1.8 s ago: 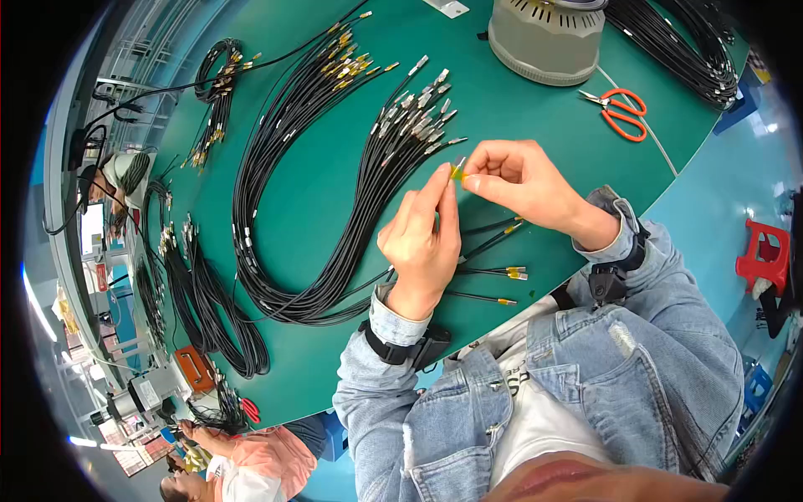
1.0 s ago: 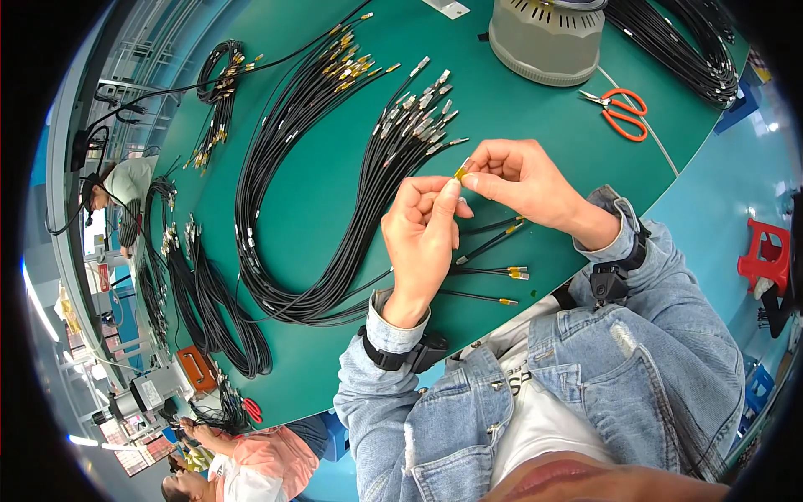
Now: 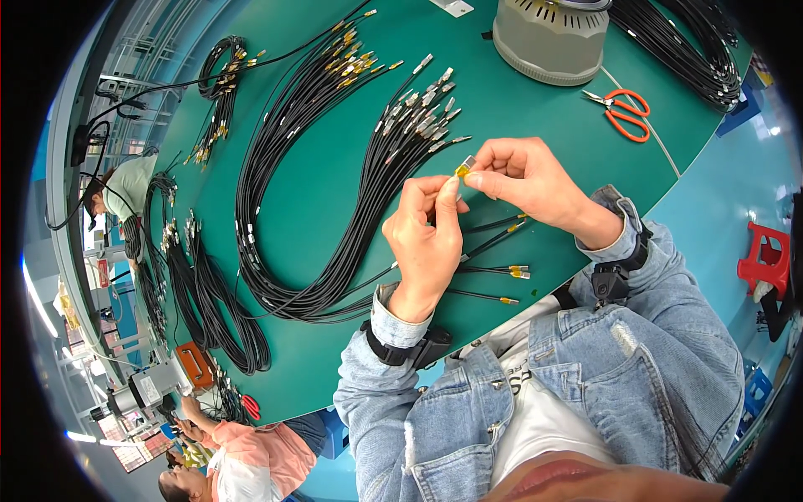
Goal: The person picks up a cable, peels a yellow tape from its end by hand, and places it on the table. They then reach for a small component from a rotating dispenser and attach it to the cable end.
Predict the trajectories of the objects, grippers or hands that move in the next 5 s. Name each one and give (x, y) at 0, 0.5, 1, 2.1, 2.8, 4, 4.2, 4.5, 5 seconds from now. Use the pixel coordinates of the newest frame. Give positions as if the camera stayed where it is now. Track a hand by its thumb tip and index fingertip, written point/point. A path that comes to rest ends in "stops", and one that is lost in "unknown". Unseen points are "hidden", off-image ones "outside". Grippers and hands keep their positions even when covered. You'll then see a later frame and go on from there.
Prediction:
black cable with metal connector: (455, 178) (459, 180) (458, 181) (503, 224) (503, 224) hidden hidden hidden hidden
black cable with metal connector: hidden hidden hidden hidden (376, 179) (435, 205) stops
piece of yellow tape: (462, 171) (464, 170) (463, 170) (523, 213) (523, 213) hidden hidden hidden hidden
piece of yellow tape: hidden hidden hidden (549, 9) (530, 46) (447, 193) stops
left hand: (451, 180)/(450, 185) (450, 180)/(463, 191) (443, 176)/(464, 191) (406, 171)/(396, 164) (392, 177)/(376, 174) (443, 203)/(439, 188) stops
right hand: (471, 180)/(474, 183) (471, 181)/(472, 177) (470, 171)/(464, 165) (559, 6)/(548, 11) (543, 46)/(532, 63) (457, 203)/(462, 204) (459, 200)/(463, 204) (457, 201)/(463, 203) (454, 195)/(465, 203)

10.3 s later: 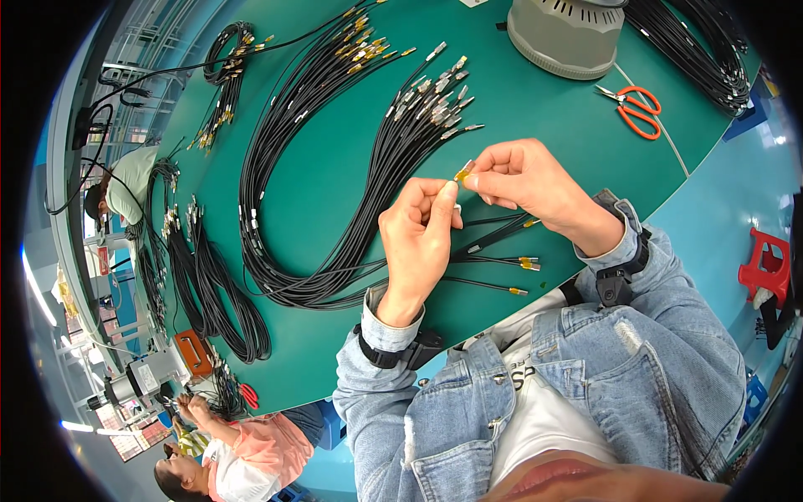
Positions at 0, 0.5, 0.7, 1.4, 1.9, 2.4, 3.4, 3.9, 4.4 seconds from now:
black cable with metal connector: (454, 182) (453, 189) (455, 194) (453, 198) (461, 198) (462, 188) (466, 254) stops
black cable with metal connector: hidden hidden hidden hidden hidden hidden hidden (390, 162) (457, 148)
piece of yellow tape: (462, 174) (459, 180) (462, 183) (460, 188) (465, 191) (467, 183) (476, 250) stops
piece of yellow tape: hidden hidden hidden hidden hidden hidden outside (509, 71) (481, 159)
left hand: (453, 189)/(452, 195) (444, 187)/(456, 203) (448, 188)/(462, 209) (443, 191)/(457, 218) (463, 195)/(466, 205) (464, 196)/(465, 195) (417, 168)/(407, 160) (408, 156)/(397, 148) (459, 160)/(459, 147)
right hand: (469, 183)/(471, 188) (469, 185)/(464, 179) (470, 181)/(466, 169) (478, 168)/(462, 171) (474, 186)/(466, 189) (487, 150)/(476, 152) outside (527, 70)/(517, 84) (487, 162)/(488, 167)

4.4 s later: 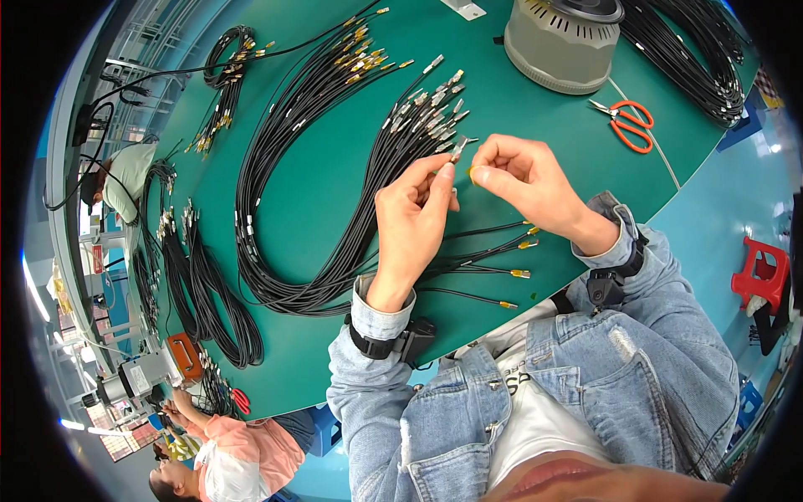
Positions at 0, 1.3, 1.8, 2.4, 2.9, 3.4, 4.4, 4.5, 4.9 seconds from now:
black cable with metal connector: (450, 162) (457, 175) (458, 176) (459, 177) (461, 177) (456, 175) stops
piece of yellow tape: (473, 173) (467, 167) (467, 166) (469, 166) (469, 166) (465, 164) (458, 163) stops
left hand: (452, 173)/(452, 160) (455, 183)/(454, 163) (457, 184)/(456, 165) (460, 184)/(457, 165) (460, 189)/(458, 168) (456, 179)/(454, 156) (452, 177)/(449, 160) (451, 177)/(449, 163) (447, 178)/(455, 189)
right hand: (479, 175)/(480, 180) (477, 175)/(479, 182) (475, 172)/(480, 179) (475, 171)/(479, 179) (473, 168)/(479, 179) (476, 172)/(475, 177) (469, 172)/(464, 175) stops

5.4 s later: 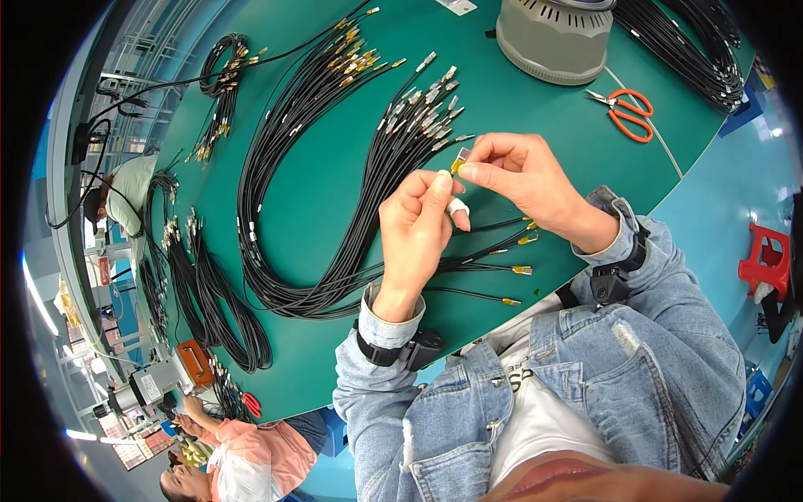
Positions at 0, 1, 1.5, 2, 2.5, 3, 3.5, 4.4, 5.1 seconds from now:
black cable with metal connector: (450, 176) (454, 181) (453, 179) (487, 209) (490, 225) stops
piece of yellow tape: (457, 166) (460, 170) (456, 167) (498, 206) (505, 221) stops
piece of yellow tape: hidden hidden hidden hidden hidden outside (510, 6) (494, 47) (492, 63)
left hand: (442, 175)/(457, 191) (446, 175)/(468, 205) (439, 172)/(464, 199) (494, 208)/(495, 200) (449, 184)/(449, 176) (452, 186)/(455, 181) (431, 182)/(431, 176) (394, 174)/(388, 172) (403, 173)/(401, 168)
right hand: (470, 174)/(469, 178) (467, 177)/(467, 181) (474, 154)/(460, 163) (594, 4)/outside outside/(521, 3) outside outside (505, 66)/(489, 52) (510, 71)/(489, 69)

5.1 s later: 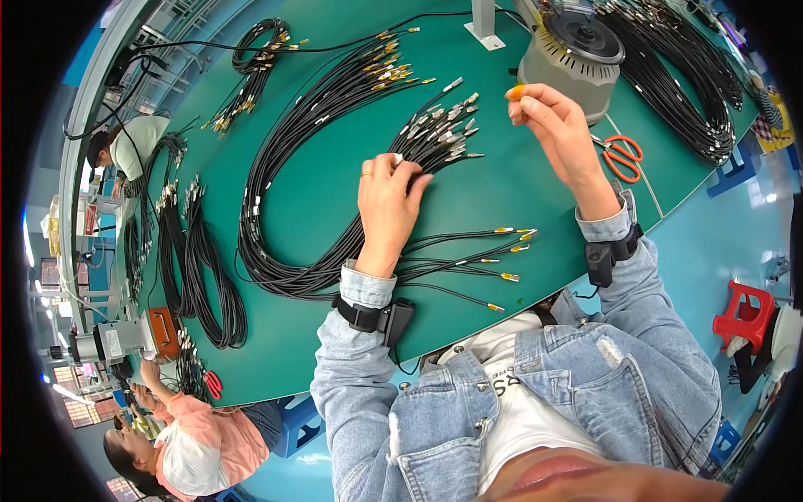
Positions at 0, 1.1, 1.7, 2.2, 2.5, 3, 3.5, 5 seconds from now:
black cable with metal connector: (413, 176) (482, 169) (461, 154) (458, 167) (461, 175) (465, 181) (467, 179) (460, 174)
piece of yellow tape: (514, 93) (516, 103) (509, 118) (480, 176) (476, 179) (472, 176) stops
left hand: (416, 176)/(416, 171) (476, 172)/(481, 179) (458, 158)/(465, 155) (460, 176)/(458, 160) (459, 182)/(458, 165) (461, 186)/(463, 168) (457, 185)/(463, 168) (453, 184)/(456, 161)
right hand: (528, 102)/(511, 98) (527, 109)/(513, 107) (515, 121)/(507, 126) (484, 177)/(486, 185) (478, 183)/(482, 190) (475, 180)/(481, 190) (475, 180)/(484, 190) (477, 178)/(471, 187)

